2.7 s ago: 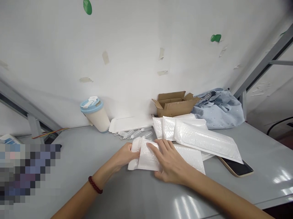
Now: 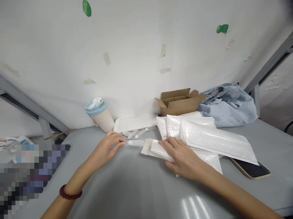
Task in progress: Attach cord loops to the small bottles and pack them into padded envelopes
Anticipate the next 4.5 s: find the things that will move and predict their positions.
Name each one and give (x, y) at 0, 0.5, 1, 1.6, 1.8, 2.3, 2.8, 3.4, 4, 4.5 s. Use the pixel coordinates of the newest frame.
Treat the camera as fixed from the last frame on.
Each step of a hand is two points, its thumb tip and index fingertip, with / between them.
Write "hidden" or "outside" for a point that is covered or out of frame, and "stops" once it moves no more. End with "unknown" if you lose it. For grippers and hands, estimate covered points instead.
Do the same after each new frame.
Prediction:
white padded envelope: (181, 156) (177, 154) (175, 151) (172, 151) (172, 155) (177, 158) (192, 113) (188, 118) stops
left hand: (126, 142)/(127, 144) (138, 135)/(141, 135) (144, 127)/(146, 128) (144, 155)/(142, 163) (140, 149)/(140, 161) (146, 162)/(154, 157) (168, 120)/(162, 128) (150, 125)/(152, 125) (141, 126)/(142, 129) (137, 126)/(138, 130)
right hand: (170, 159)/(160, 146) (168, 160)/(158, 146) (170, 156)/(160, 140) (160, 162)/(148, 152) (160, 163)/(150, 155) (166, 163)/(156, 158) (184, 131)/(185, 122) (193, 127)/(181, 125) (193, 128)/(182, 124) (189, 127)/(181, 125)

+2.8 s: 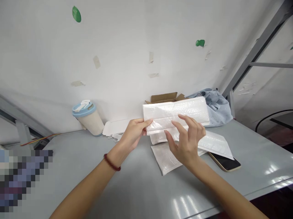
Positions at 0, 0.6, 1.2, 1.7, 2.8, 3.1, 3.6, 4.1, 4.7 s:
white padded envelope: (117, 127) (117, 127) (120, 126) (123, 125) (126, 153) (133, 171) (141, 168) (142, 160) (145, 159)
small clear bottle with cord loop: hidden hidden hidden hidden hidden (110, 141) (110, 141) (110, 141) (115, 146)
left hand: (154, 121)/(149, 129) (139, 127)/(141, 127) (131, 128)/(133, 132) (127, 129)/(128, 132) (104, 143)/(106, 143) (120, 162)/(123, 162) (132, 163)/(126, 169) (117, 148)/(119, 140) (110, 145)/(110, 144)
right hand: (168, 131)/(169, 123) (178, 128)/(168, 126) (177, 128)/(168, 125) (174, 128)/(167, 127) (154, 156)/(149, 161) (141, 186)/(132, 161) (146, 176)/(134, 159) (151, 162)/(142, 149) (149, 160)/(143, 146)

